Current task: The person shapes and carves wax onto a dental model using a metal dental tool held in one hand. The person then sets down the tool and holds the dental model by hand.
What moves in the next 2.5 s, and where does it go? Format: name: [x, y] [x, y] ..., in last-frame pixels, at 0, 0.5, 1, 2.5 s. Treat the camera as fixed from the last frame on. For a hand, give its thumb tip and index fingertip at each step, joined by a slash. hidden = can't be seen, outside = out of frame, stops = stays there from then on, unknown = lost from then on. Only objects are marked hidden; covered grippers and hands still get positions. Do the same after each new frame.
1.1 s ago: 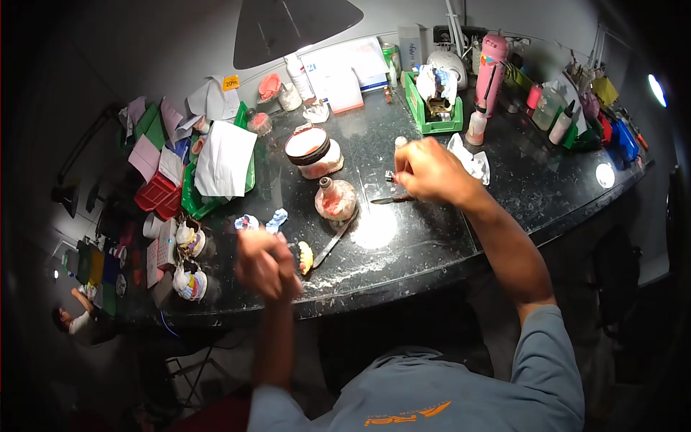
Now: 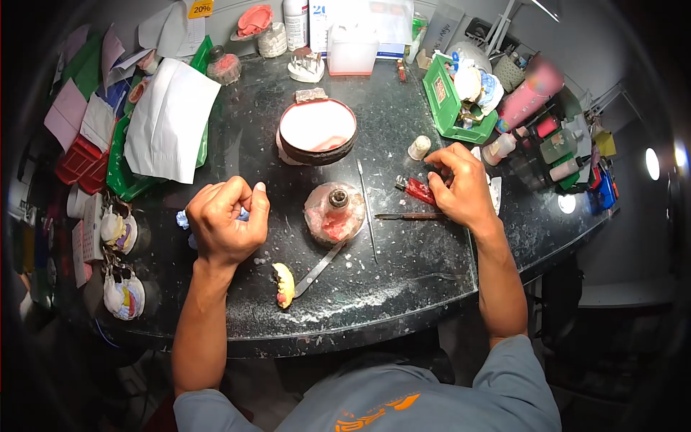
left hand: [258, 184]/[240, 212] [253, 186]/[236, 211] [264, 232]/[263, 225] [279, 276]/[290, 265]
right hand: [435, 175]/[433, 163] [415, 185]/[416, 179] [410, 192]/[408, 178] [406, 196]/[406, 181]

